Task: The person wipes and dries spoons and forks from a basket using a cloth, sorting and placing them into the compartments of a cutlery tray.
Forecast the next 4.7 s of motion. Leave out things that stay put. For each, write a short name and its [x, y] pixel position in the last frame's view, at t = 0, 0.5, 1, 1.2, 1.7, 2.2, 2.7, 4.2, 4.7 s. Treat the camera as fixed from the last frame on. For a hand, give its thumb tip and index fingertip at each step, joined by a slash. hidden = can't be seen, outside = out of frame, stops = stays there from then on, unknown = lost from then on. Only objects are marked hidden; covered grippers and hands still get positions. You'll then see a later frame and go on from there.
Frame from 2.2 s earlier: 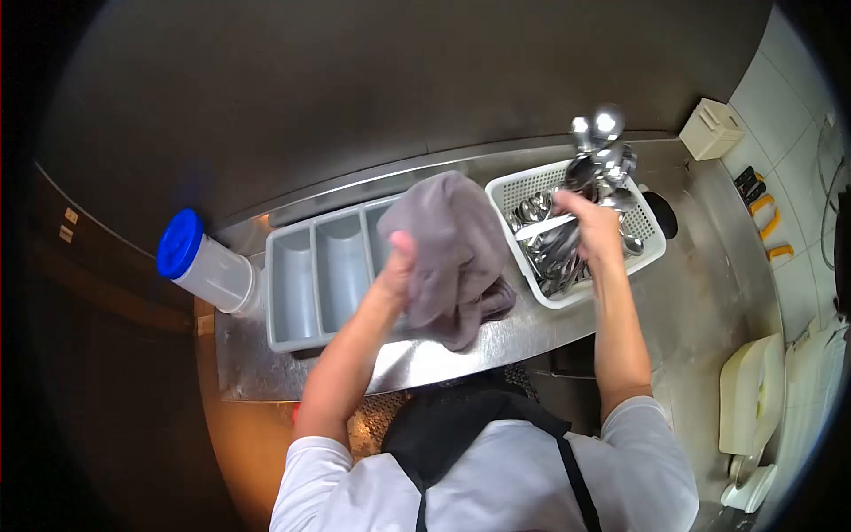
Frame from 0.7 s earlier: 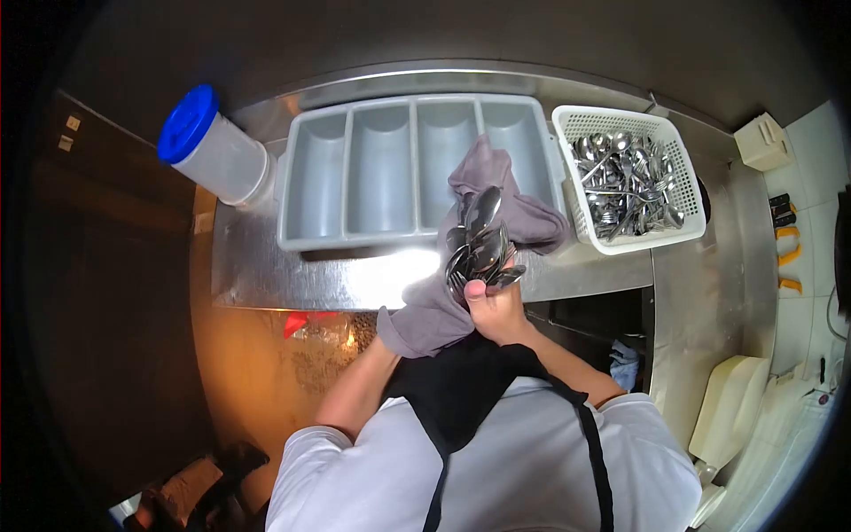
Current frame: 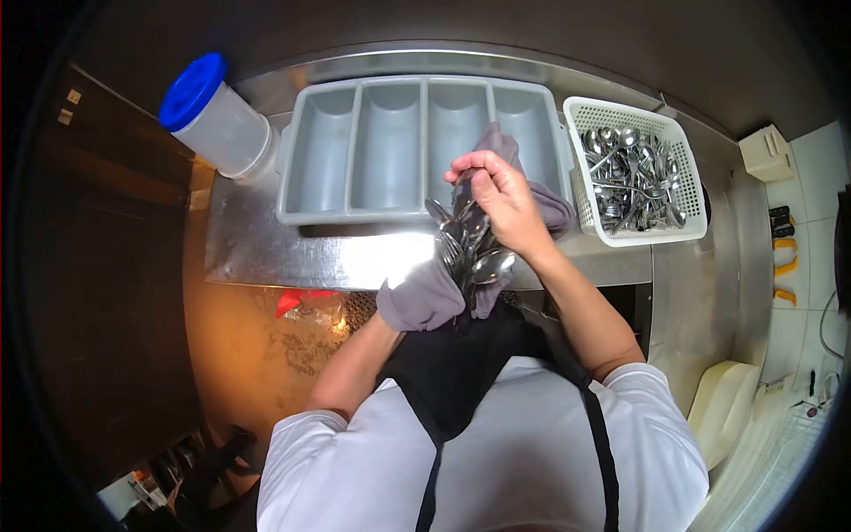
grey-purple cloth: [445, 282] [458, 275] [454, 266] [454, 259] [467, 265] [445, 270] [452, 270] [452, 280] [444, 287]
bunch of metal spoons and forks: [469, 243] [457, 233] [448, 215] [450, 198] [450, 210] [447, 212] [457, 221] [447, 215] [450, 215]
left hand: [464, 302]/[466, 292] [469, 281]/[469, 273] [462, 277]/[462, 270] [468, 274]/[468, 267] [471, 279]/[470, 275] [456, 279]/[455, 276] [459, 280]/[458, 278] [452, 280]/[452, 280] [464, 277]/[464, 275]
right hand: [470, 178]/[455, 163] [470, 176]/[446, 152] [466, 200]/[458, 166] [483, 161]/[478, 136] [515, 208]/[495, 146] [453, 197]/[466, 182] [458, 200]/[460, 169] [492, 148]/[441, 146] [486, 162]/[474, 124]

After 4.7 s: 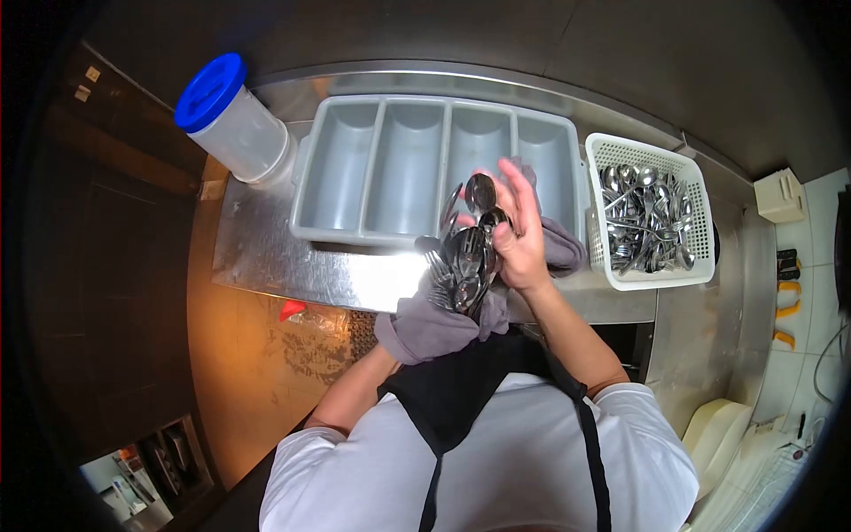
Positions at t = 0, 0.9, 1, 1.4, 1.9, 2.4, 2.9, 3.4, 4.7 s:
grey-purple cloth: [452, 319] [447, 311] [445, 310] [444, 316] [444, 324] [451, 323] [455, 321] [460, 280] [451, 293]
bunch of metal spoons and forks: [465, 255] [474, 263] [471, 257] [471, 257] [471, 260] [471, 256] [468, 260] [428, 240] [436, 256]
left hand: [472, 312]/[472, 310] [453, 318]/[453, 315] [452, 317]/[452, 314] [452, 319]/[453, 316] [460, 320]/[461, 315] [465, 321]/[468, 315] [465, 323]/[467, 317] [447, 293]/[449, 286] [461, 269]/[464, 259]
right hand: [508, 216]/[498, 168] [470, 214]/[472, 187] [470, 209]/[470, 176] [476, 188]/[466, 189] [463, 198]/[449, 190] [474, 144]/[466, 137] [484, 131]/[482, 96] [528, 178]/[520, 153] [459, 235]/[458, 214]

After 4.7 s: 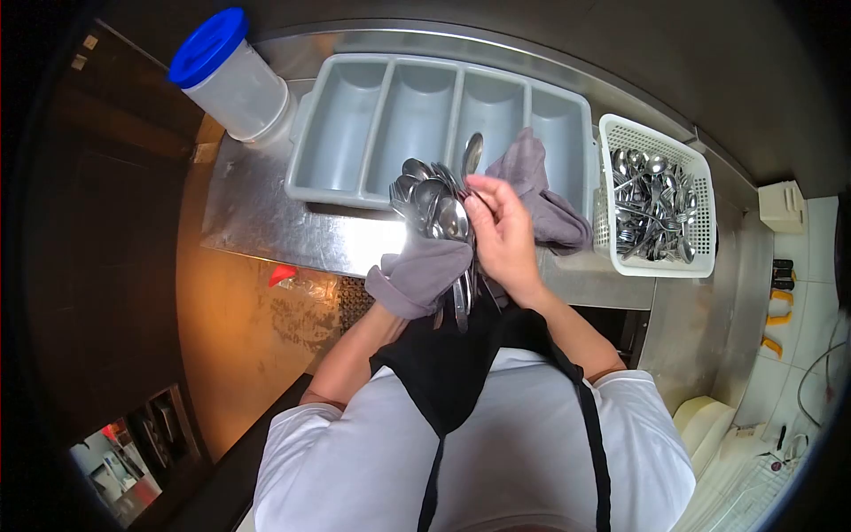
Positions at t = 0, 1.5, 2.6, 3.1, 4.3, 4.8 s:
grey-purple cloth: [455, 263] [454, 255] [468, 279] [444, 230] [529, 245] [450, 227]
bunch of metal spoons and forks: [441, 223] [454, 236] [435, 245] [373, 162] [339, 151] [398, 204]
left hand: [467, 239]/[470, 229] [463, 234]/[467, 222] [435, 292]/[443, 283] [368, 194]/[382, 182] [354, 200]/[358, 182] [441, 248]/[437, 228]
right hand: [469, 202]/[469, 181] [457, 211]/[487, 188] [548, 219]/[564, 201] [561, 234]/[580, 235] [598, 270]/[605, 236] [429, 193]/[426, 169]

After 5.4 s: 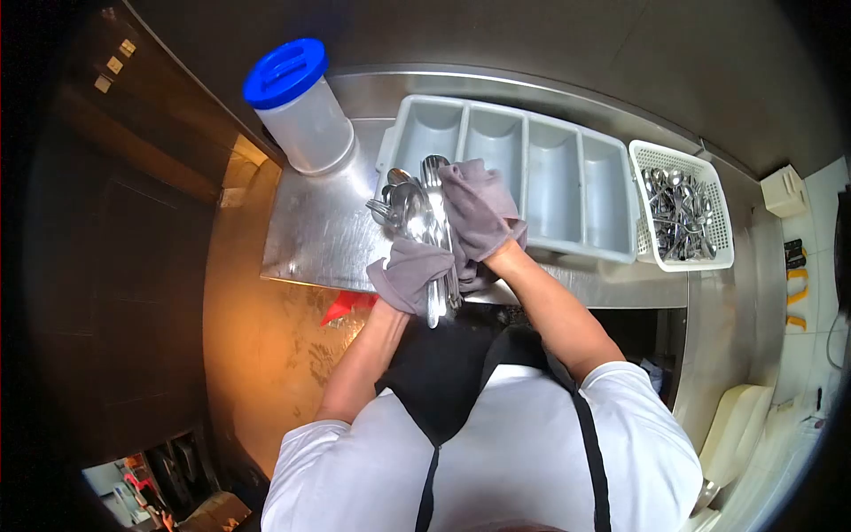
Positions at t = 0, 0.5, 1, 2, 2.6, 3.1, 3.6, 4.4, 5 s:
grey-purple cloth: [459, 239] [453, 266] [480, 217] [446, 256] [437, 253] [428, 257] [437, 264] [431, 258] [434, 266]
bunch of metal spoons and forks: [420, 223] [415, 237] [408, 231] [413, 229] [404, 225] [401, 224] [407, 244] [397, 244] [404, 246]
metal spoon: hidden hidden hidden hidden hidden hidden [460, 207] [464, 189] [485, 176]
left hand: [448, 257]/[448, 262] [431, 274]/[430, 269] [428, 266]/[429, 255] [437, 254]/[440, 248] [431, 256]/[435, 255] [419, 248]/[419, 244] [421, 256]/[425, 251] [433, 263]/[441, 270] [445, 275]/[448, 275]
right hand: [448, 204]/[442, 177] [469, 227]/[473, 196] [499, 209]/[493, 185] [441, 228]/[434, 196] [435, 227]/[432, 205] [427, 221]/[424, 201] [453, 191]/[454, 172] [450, 184]/[446, 175] [466, 183]/[456, 198]

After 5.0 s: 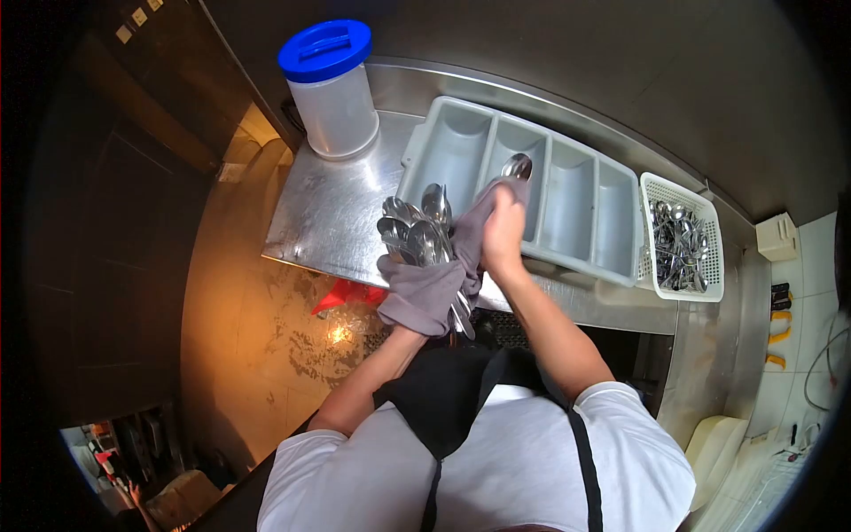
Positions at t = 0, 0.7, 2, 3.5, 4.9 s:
grey-purple cloth: [452, 266] [457, 276] [472, 281] [548, 295] [504, 297]
bunch of metal spoons and forks: [423, 243] [431, 247] [463, 243] [519, 259] [487, 268]
metal spoon: [507, 186] [457, 162] stops
metal spoon: hidden [471, 226] [581, 221] [618, 196] [589, 198]
left hand: [461, 277]/[463, 277] [449, 263]/[455, 256] [476, 281]/[473, 272] [540, 289]/[541, 290] [495, 293]/[502, 272]
right hand: [496, 190]/[483, 203] [475, 211]/[477, 200] [517, 250]/[510, 251] [604, 208]/[608, 213] [556, 223]/[551, 226]

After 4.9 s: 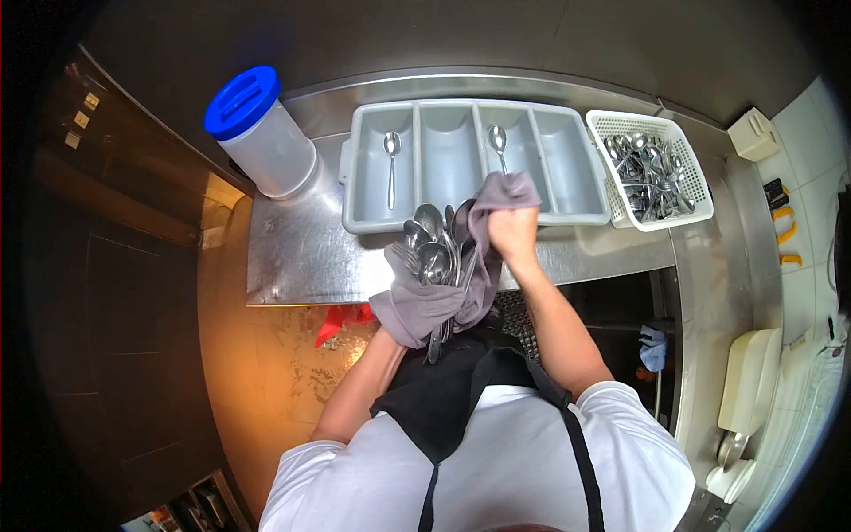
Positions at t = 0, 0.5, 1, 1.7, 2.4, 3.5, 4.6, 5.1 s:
grey-purple cloth: [461, 279] [471, 269] [481, 261] [467, 280] [468, 287] [476, 286] [478, 273] [478, 297]
bunch of metal spoons and forks: [436, 255] [432, 231] [445, 248] [450, 243] [463, 255] [473, 283] [448, 266] [443, 290]
metal fork: hidden [515, 177] [504, 158] stops
metal spoon: hidden hidden hidden hidden hidden [526, 204] [584, 211] [601, 206]
left hand: [449, 277]/[456, 255] [459, 261]/[460, 251] [466, 276]/[462, 257] [472, 276]/[468, 251] [467, 289]/[467, 263] [476, 301]/[473, 285] [449, 300]/[452, 279] [453, 322]/[466, 285]
right hand: [492, 190]/[488, 195] [498, 200]/[490, 197] [516, 182]/[511, 174] [488, 222]/[479, 202] [507, 190]/[503, 186] [559, 154]/[553, 160] [500, 217]/[492, 203] [517, 253]/[504, 232]

